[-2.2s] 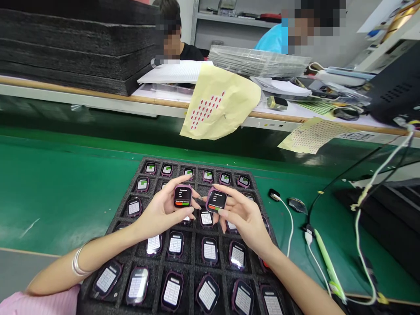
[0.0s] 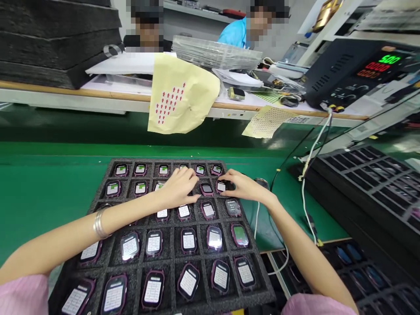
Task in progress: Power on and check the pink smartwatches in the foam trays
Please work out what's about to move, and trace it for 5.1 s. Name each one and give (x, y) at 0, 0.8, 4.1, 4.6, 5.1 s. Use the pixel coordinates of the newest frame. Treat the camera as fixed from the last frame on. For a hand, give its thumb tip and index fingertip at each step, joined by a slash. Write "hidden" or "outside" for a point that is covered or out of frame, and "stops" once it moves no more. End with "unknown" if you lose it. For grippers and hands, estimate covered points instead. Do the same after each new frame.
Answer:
pink smartwatch: (207, 188) (179, 189) hidden (150, 191) (154, 196)
pink smartwatch: (222, 186) (210, 186) hidden (189, 185) (190, 189)
left hand: (199, 195)/(197, 185) (185, 207)/(188, 179) unknown
right hand: (223, 192)/(217, 180) (208, 197)/(206, 174) unknown

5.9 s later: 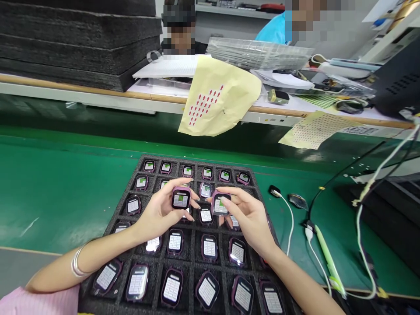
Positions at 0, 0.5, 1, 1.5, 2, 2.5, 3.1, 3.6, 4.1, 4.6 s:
pink smartwatch: (181, 199) (180, 198) (182, 195) (214, 199) (221, 197) (230, 195) (228, 196) stops
pink smartwatch: (221, 204) (215, 204) (240, 192) (246, 197) stops
pink smartwatch: (235, 220) (235, 220) (235, 220) (235, 220) (235, 220) (235, 220) (235, 220) (235, 225) (226, 215) (200, 209)
pink smartwatch: hidden hidden (260, 224) (260, 224) (260, 224) (262, 224) (263, 226) (261, 223) (248, 217) (235, 213)
left hand: (191, 208)/(192, 179) (189, 208)/(191, 179) (194, 215)/(190, 174) (228, 213)/(226, 180) (235, 207)/(232, 181) (235, 206)/(240, 187) (237, 204)/(230, 189) (232, 232)/(233, 219) (229, 229)/(228, 210) (201, 225)/(206, 200)
right hand: (222, 198)/(216, 189) (215, 212)/(211, 188) (237, 200)/(235, 180) (250, 204)/(244, 186) (264, 225)/(256, 207) (262, 233)/(253, 208) (263, 232)/(258, 217) (265, 225)/(258, 209) (256, 214)/(246, 199) (231, 211)/(229, 199)

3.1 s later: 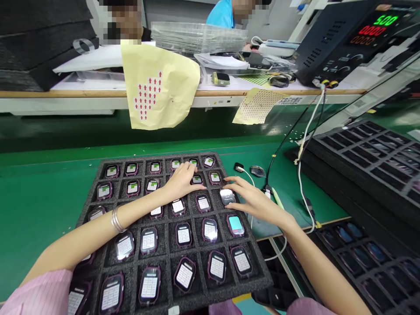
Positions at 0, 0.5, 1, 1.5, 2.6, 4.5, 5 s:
pink smartwatch: (203, 203) (205, 204) (192, 197) (160, 198) (156, 198) hidden hidden
pink smartwatch: (228, 198) (221, 196) (206, 193) (194, 193) (189, 192) hidden hidden
left hand: (205, 185)/(197, 173) (204, 211)/(203, 199) (196, 208)/(194, 192) (164, 213)/(168, 188) (161, 200)/(168, 184) unknown
right hand: (228, 203)/(223, 191) (221, 197)/(218, 184) (210, 188)/(202, 178) (189, 192)/(187, 181) (185, 187)/(184, 181) unknown

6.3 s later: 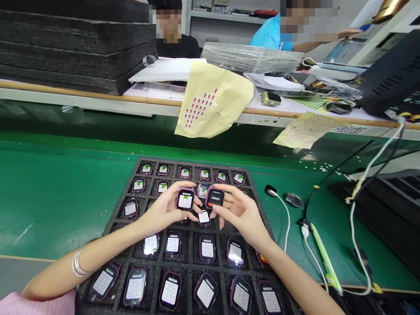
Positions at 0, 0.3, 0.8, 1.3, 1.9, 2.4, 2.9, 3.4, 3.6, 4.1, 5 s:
pink smartwatch: (186, 200) (185, 200) (184, 201) (184, 200) (180, 199) (184, 201) (213, 209) (215, 212) (216, 206) (221, 197) hidden
pink smartwatch: (215, 199) (216, 201) (214, 201) (216, 203) (211, 207) (220, 205) (250, 223) (247, 205) stops
pink smartwatch: (182, 213) (182, 213) (182, 213) (182, 213) (182, 213) (182, 213) (182, 213) (182, 213) (182, 213) (182, 213) (183, 202)
pink smartwatch: (204, 217) (204, 217) (204, 217) (204, 217) (204, 217) (204, 217) hidden hidden hidden hidden (199, 204)
black foam tray of smartwatches: (190, 233) (190, 233) (190, 233) (190, 233) (190, 233) (190, 233) (190, 233) (190, 234) (190, 227) (191, 215) (191, 213)
left hand: (191, 214)/(196, 187) (192, 214)/(196, 186) (191, 199)/(197, 186) (194, 208)/(195, 184) (191, 199)/(191, 189) (197, 218)/(195, 185) (224, 233)/(227, 201) (237, 230)/(234, 205) (235, 218)/(233, 201) (231, 209)/(233, 193) (185, 207)/(180, 199)
right hand: (214, 206)/(213, 186) (218, 200)/(215, 188) (217, 208)/(213, 187) (221, 201)/(215, 189) (213, 217)/(209, 193) (219, 217)/(217, 190) (256, 230)/(251, 209) outside (214, 304)/(211, 308) (212, 291)/(211, 279) (203, 210)/(198, 202)

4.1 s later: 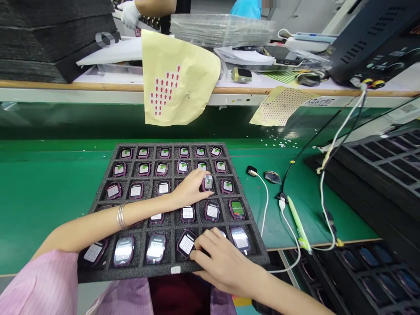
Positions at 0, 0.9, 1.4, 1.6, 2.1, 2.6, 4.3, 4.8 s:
pink smartwatch: (163, 188) (166, 192) (157, 181) (148, 178) (145, 181) (140, 184) hidden hidden
pink smartwatch: hidden (183, 192) (180, 186) (187, 168) (182, 180) (180, 184) hidden hidden
left hand: (213, 192)/(214, 177) (167, 196)/(163, 189) (160, 190)/(158, 171) (165, 186)/(160, 168) (162, 191)/(165, 172) (163, 184)/(164, 179) unknown
right hand: (195, 270)/(195, 259) (185, 197)/(180, 189) (180, 194)/(177, 179) (187, 177)/(184, 163) (184, 178)/(181, 168) (184, 177)/(179, 173) unknown

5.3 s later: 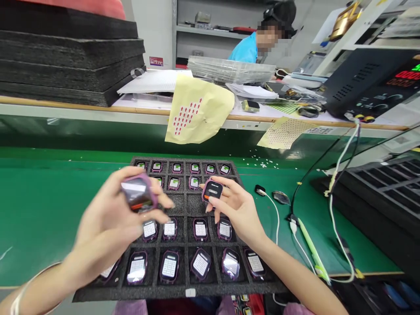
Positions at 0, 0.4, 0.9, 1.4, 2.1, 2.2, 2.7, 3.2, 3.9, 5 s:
pink smartwatch: (213, 192) (207, 199) (205, 202) (204, 203) (204, 204) (204, 205) (205, 209) (201, 207) (207, 208) (195, 197)
right hand: (212, 197)/(211, 177) (208, 201)/(205, 186) (208, 207)/(203, 187) (208, 209)/(203, 188) (206, 212)/(202, 191) (209, 210)/(203, 191) (211, 205)/(202, 194) (204, 217)/(199, 193) (204, 208)/(202, 196) (194, 207)/(190, 187)

